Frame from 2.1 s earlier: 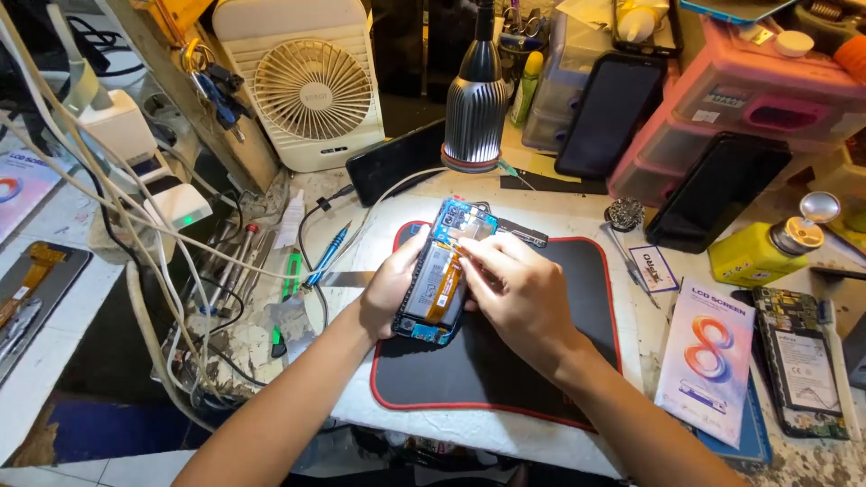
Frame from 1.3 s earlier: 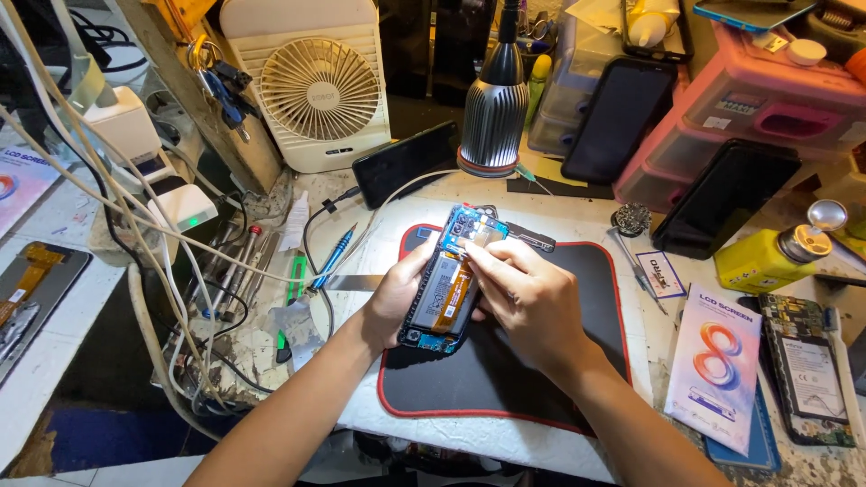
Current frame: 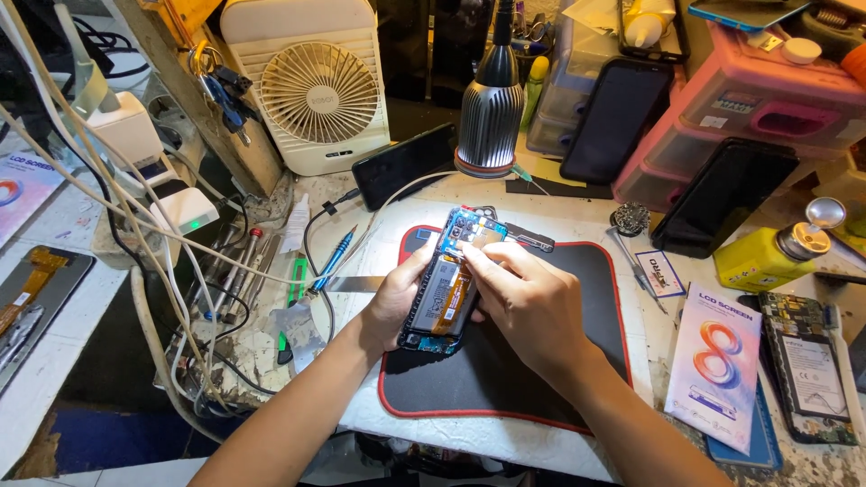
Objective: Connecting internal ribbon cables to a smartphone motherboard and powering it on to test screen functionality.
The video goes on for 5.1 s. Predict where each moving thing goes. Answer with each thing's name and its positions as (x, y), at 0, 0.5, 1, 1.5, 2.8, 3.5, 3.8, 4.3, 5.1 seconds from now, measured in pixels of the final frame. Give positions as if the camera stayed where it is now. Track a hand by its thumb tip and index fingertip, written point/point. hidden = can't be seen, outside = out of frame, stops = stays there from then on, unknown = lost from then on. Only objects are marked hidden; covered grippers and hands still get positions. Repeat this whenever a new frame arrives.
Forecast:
right hand: (475, 275)/(466, 251) (472, 275)/(465, 249) (470, 276)/(465, 250) (473, 274)/(463, 247) (471, 287)/(460, 258) (470, 289)/(461, 259) (467, 288)/(462, 256) (460, 300)/(462, 256) (457, 302)/(461, 256)

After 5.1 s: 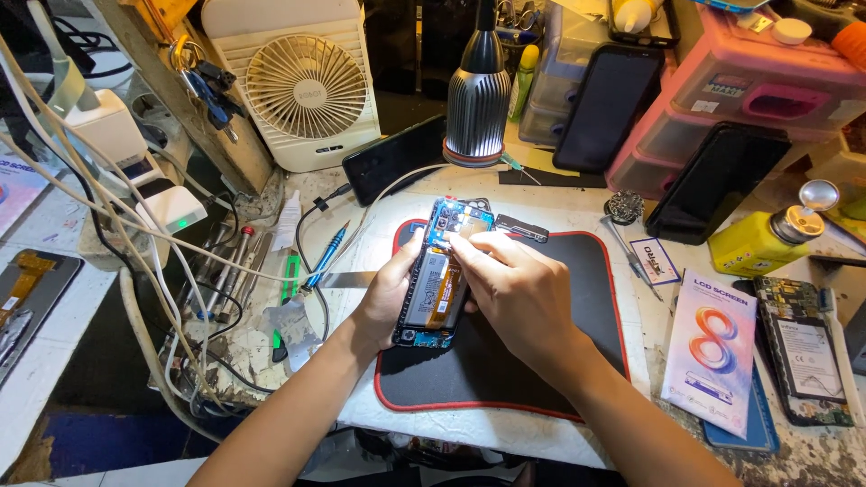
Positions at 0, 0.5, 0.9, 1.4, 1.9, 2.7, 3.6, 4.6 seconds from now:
opened smartphone with orange ribbon cable: (440, 276) (442, 274) (441, 274) (441, 273) (440, 273) (440, 274) (441, 274) (452, 256)
left hand: (426, 241)/(467, 243) (427, 248)/(463, 244) (427, 248)/(462, 240) (427, 247)/(461, 244) (428, 244)/(463, 245) (430, 244)/(464, 244) (430, 245)/(463, 241) (430, 241)/(432, 220)
right hand: (450, 294)/(453, 248) (449, 295)/(453, 246) (452, 296)/(455, 248) (447, 295)/(451, 245) (447, 298)/(451, 246) (448, 300)/(450, 245) (447, 294)/(450, 243) (475, 269)/(469, 257)

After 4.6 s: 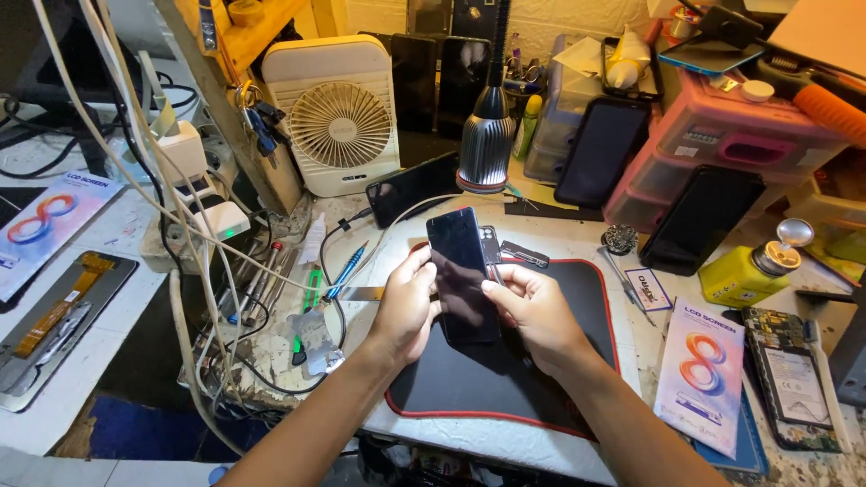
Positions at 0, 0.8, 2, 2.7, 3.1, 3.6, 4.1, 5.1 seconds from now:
opened smartphone with orange ribbon cable: (463, 275) (475, 272) (453, 418) (400, 449) (396, 453) (408, 450) (403, 448) (445, 274)
metal tweezers: (353, 269) (353, 269) (353, 269) (362, 266) (368, 263) (388, 290) (411, 274) (485, 258)
flat silver pry tool: (495, 275) (506, 270) (433, 274) hidden hidden (380, 277) stops
left hand: (444, 259)/(446, 242) (495, 270)/(448, 228) (415, 394)/(508, 367) (355, 441)/(442, 394) (357, 441)/(447, 392) (369, 438)/(454, 388) (364, 437)/(447, 385) (429, 234)/(482, 264)
right hand: (482, 287)/(477, 277) (487, 280)/(482, 269) (424, 286)/(424, 257) (353, 295)/(342, 287) (368, 271)/(372, 262) (419, 303)/(423, 307) (438, 275)/(435, 283) (489, 268)/(485, 258)

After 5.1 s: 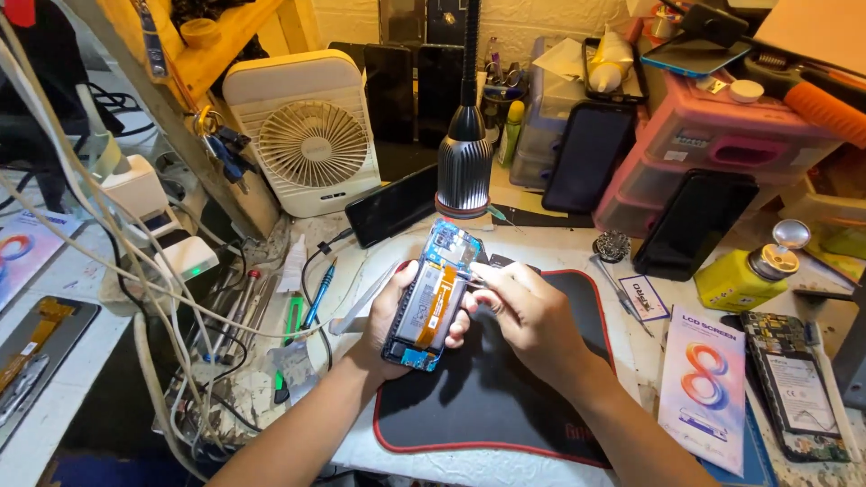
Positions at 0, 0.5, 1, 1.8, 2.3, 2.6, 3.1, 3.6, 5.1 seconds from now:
opened smartphone with orange ribbon cable: (433, 298) (432, 304) (433, 314) stops
left hand: (413, 257)/(471, 283) (413, 268)/(459, 289) (420, 275)/(462, 287) (421, 282)/(463, 284) (424, 280)/(462, 280) (420, 280)/(467, 286) (416, 278)/(475, 303) stops
right hand: (479, 291)/(474, 279) (462, 300)/(454, 289) (463, 302)/(447, 286) (472, 304)/(452, 281) (464, 306)/(448, 278) (461, 305)/(447, 285) (465, 303)/(450, 282) stops

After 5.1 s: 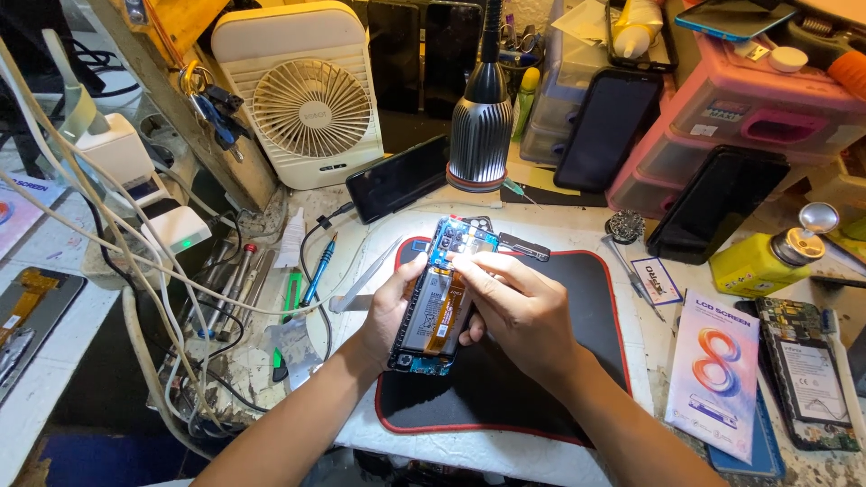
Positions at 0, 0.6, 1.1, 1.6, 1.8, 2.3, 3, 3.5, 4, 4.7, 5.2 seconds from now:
left hand: (422, 256)/(484, 288) (422, 256)/(484, 287) (428, 260)/(461, 266) (428, 259)/(462, 266) (429, 260)/(465, 266) (430, 262)/(465, 265) (425, 253)/(472, 278) (424, 251)/(474, 282) (424, 252)/(472, 282) (423, 252)/(472, 283) (430, 249)/(457, 284)
right hand: (476, 281)/(456, 258) (469, 283)/(456, 262) (466, 287)/(453, 264) (469, 286)/(455, 263) (467, 286)/(454, 266) (468, 284)/(459, 263) (468, 281)/(455, 260) (468, 282)/(453, 261) (467, 281)/(454, 261) (468, 283)/(453, 261) (488, 264)/(480, 247)

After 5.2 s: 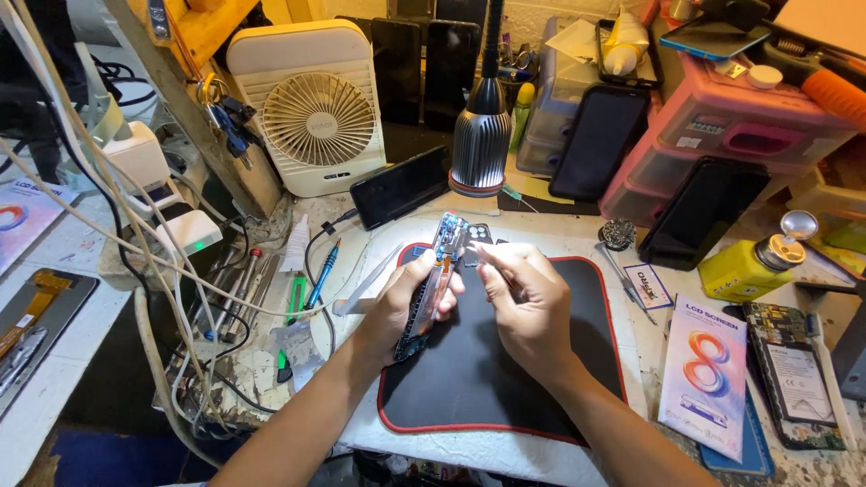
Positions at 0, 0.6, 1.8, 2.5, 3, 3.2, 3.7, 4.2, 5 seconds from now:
opened smartphone with orange ribbon cable: (430, 287) (456, 255) (445, 318) (448, 317) (449, 301) (448, 300) (442, 306) (446, 313) (447, 313)
metal tweezers: (476, 257) (508, 236) (513, 260) (512, 253) (496, 318) (497, 317) hidden hidden hidden
left hand: (434, 251)/(459, 285) (478, 285)/(422, 223) (425, 270)/(500, 284) (426, 273)/(499, 285) (433, 272)/(458, 255) (429, 268)/(453, 253) (430, 263)/(487, 276) (423, 271)/(468, 284) (424, 270)/(482, 303)
right hand: (488, 265)/(481, 249) (508, 246)/(500, 233) (482, 283)/(486, 243) (498, 268)/(495, 244) (506, 328)/(503, 322) (506, 332)/(500, 323) (494, 276)/(485, 262) (473, 300)/(470, 289) (468, 301)/(465, 284)

